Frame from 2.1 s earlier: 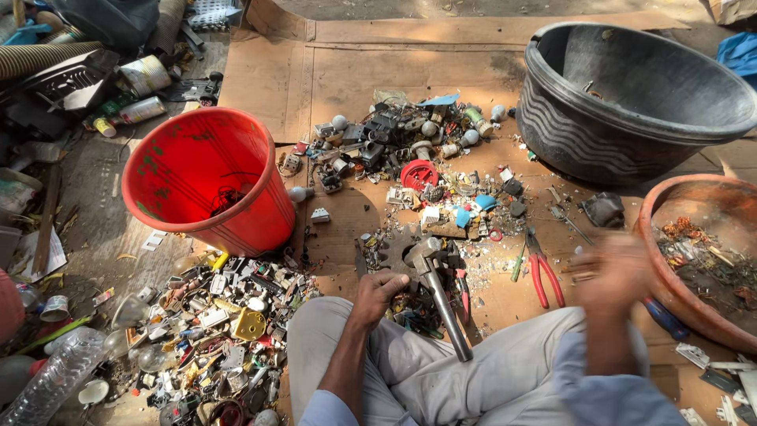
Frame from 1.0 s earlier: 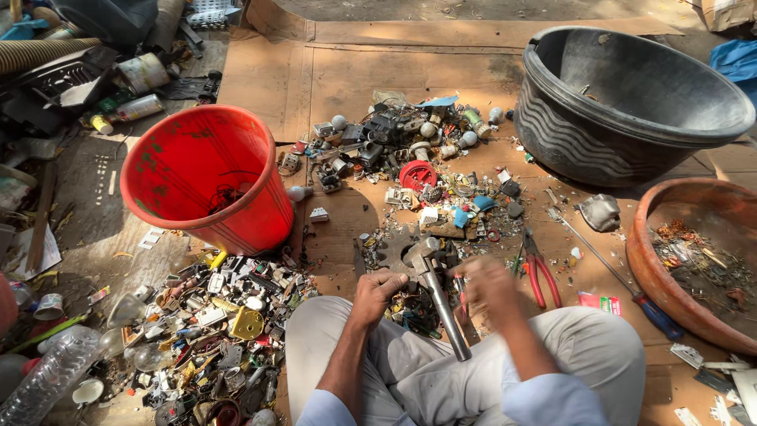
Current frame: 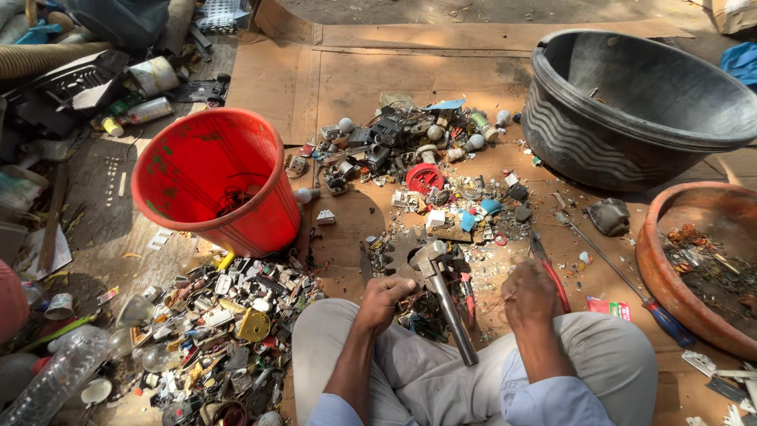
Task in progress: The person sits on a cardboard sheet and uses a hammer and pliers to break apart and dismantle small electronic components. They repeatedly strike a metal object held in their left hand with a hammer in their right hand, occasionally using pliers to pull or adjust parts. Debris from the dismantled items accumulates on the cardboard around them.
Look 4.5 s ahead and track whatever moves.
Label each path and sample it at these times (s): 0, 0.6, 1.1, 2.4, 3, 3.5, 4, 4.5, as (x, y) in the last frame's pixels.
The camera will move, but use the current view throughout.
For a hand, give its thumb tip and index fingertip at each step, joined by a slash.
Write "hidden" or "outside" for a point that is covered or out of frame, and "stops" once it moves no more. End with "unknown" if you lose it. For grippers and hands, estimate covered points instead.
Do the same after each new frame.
small wire-wound metal component: (414, 285) (418, 286) (421, 292) hidden (439, 285) (439, 278) (440, 284) hidden
thin copper wire: hidden hidden (428, 337) hidden (447, 293) (449, 291) (436, 296) hidden
left hand: (411, 283)/(415, 287) (415, 286)/(416, 290) (417, 288)/(421, 291) (421, 292)/(430, 290) (445, 313)/(438, 284) (410, 287)/(406, 274) (449, 310)/(447, 292) (417, 293)/(423, 294)
right hand: (518, 262)/(520, 264) (441, 291)/(439, 282) (422, 309)/(424, 319) (420, 309)/(421, 281) (456, 286)/(449, 277) (458, 275)/(447, 266) (440, 289)/(437, 286) (426, 312)/(423, 278)

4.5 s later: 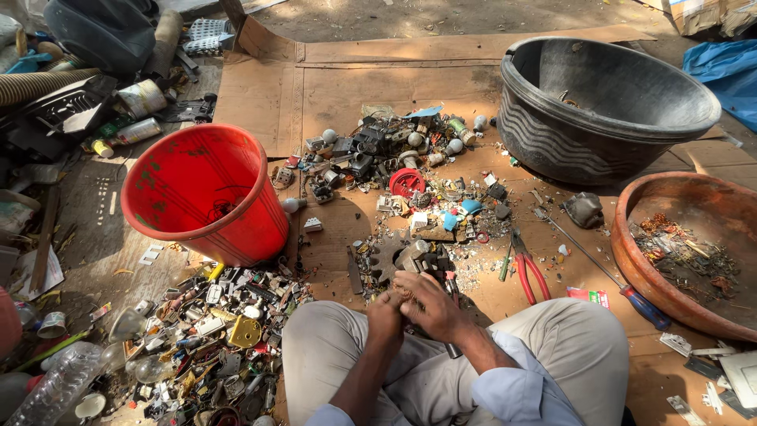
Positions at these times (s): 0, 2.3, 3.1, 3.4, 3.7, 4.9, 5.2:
small wire-wound metal component: hidden (373, 291) (399, 276) (398, 276) (401, 280) (398, 285) (396, 285)
left hand: (400, 291)/(405, 292) (338, 272)/(380, 264) (394, 284)/(396, 272) (393, 279)/(396, 273) (395, 283)/(396, 283) (395, 283)/(390, 292) (390, 275)/(393, 298)
right hand: (407, 306)/(403, 275) (628, 210)/(631, 209) (402, 279)/(398, 283) (402, 281)/(403, 275) (408, 284)/(406, 280) (406, 285)/(400, 285) (403, 291)/(397, 282)

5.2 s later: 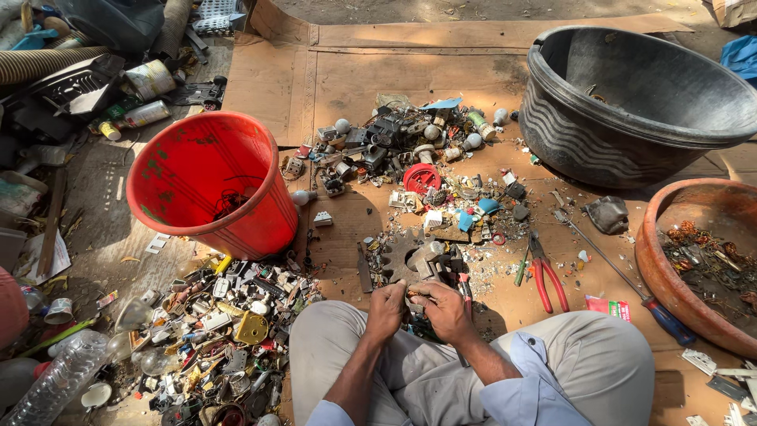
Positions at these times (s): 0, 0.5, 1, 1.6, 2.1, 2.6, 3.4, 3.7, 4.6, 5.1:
metal-handled hammer: (433, 277) (433, 277) (433, 277) (433, 277) (433, 277) (441, 300) (419, 276) (417, 283) (443, 264) (432, 263)
small wire-wound metal component: (408, 291) (411, 287) (406, 290) (406, 289) (417, 283) (395, 270) (394, 266) (396, 276) (398, 263) (399, 262)
left hand: (403, 280)/(405, 304) (408, 285)/(412, 289) (401, 279)/(406, 303) (400, 281)/(404, 303) (409, 291)/(409, 279) (392, 269)/(392, 261) (392, 268)/(390, 264) (392, 274)/(391, 270) (396, 267)/(390, 263) (395, 269)/(391, 264)
right hand: (416, 299)/(411, 289) (418, 294)/(414, 285) (414, 298)/(412, 289) (416, 298)/(412, 289) (422, 289)/(419, 282) (433, 289)/(441, 283) (417, 286)/(428, 272) (416, 288)/(428, 273) (433, 279)/(441, 274) (429, 281)/(428, 269)

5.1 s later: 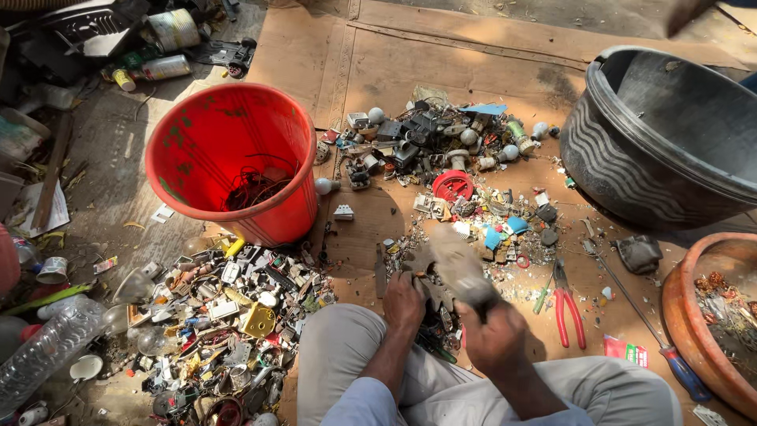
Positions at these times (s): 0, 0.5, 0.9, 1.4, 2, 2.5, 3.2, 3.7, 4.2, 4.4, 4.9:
metal-handled hammer: (479, 298) (470, 297) (453, 309) (460, 310) (466, 310) (449, 301) (465, 310) (460, 307) (466, 314) (467, 330) (456, 353)
small wire-wound metal component: (421, 276) (418, 279) (418, 288) (419, 283) (416, 273) (414, 277) (419, 283) (419, 282) (419, 281) (424, 278) (441, 323)
left hand: (417, 283)/(412, 277) (415, 284)/(410, 281) (416, 284)/(412, 280) (415, 288)/(410, 282) (417, 280)/(408, 268) (414, 282)/(412, 273) (413, 286)/(411, 280) (412, 289)/(412, 284) (415, 285)/(411, 278) (416, 281)/(415, 277) (435, 322)/(444, 317)
right hand: (465, 311)/(464, 297) (466, 302)/(480, 297) (450, 308)/(460, 295) (459, 317)/(467, 304) (457, 312)/(452, 309) (445, 305)/(452, 291) (457, 307)/(457, 297) (453, 315)/(461, 297) (459, 311)/(455, 312) (452, 322)/(454, 325) (449, 327)/(442, 316)

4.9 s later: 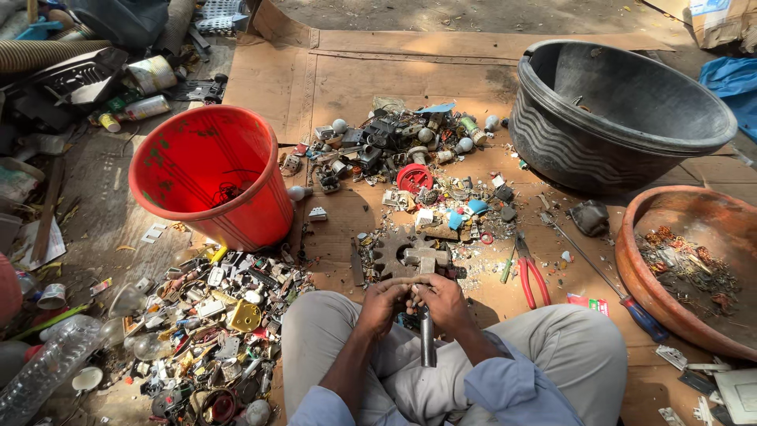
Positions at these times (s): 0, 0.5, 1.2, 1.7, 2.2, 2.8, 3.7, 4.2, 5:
small wire-wound metal component: (412, 286) (414, 302) (409, 297) (409, 298) (414, 296) (414, 302) (411, 294) (397, 288) (411, 294)
left hand: (406, 286)/(414, 282) (405, 298)/(412, 308) (400, 292)/(406, 298) (402, 293)/(408, 297) (409, 297)/(409, 292) (409, 298)/(411, 304) (404, 284)/(410, 291) (396, 282)/(400, 287) (403, 292)/(411, 288)
right hand: (417, 288)/(411, 280) (423, 296)/(418, 296) (414, 300)/(406, 295) (413, 300)/(407, 298) (417, 298)/(414, 301) (417, 311)/(424, 309) (417, 301)/(415, 304) (424, 292)/(421, 291) (415, 298)/(414, 295)

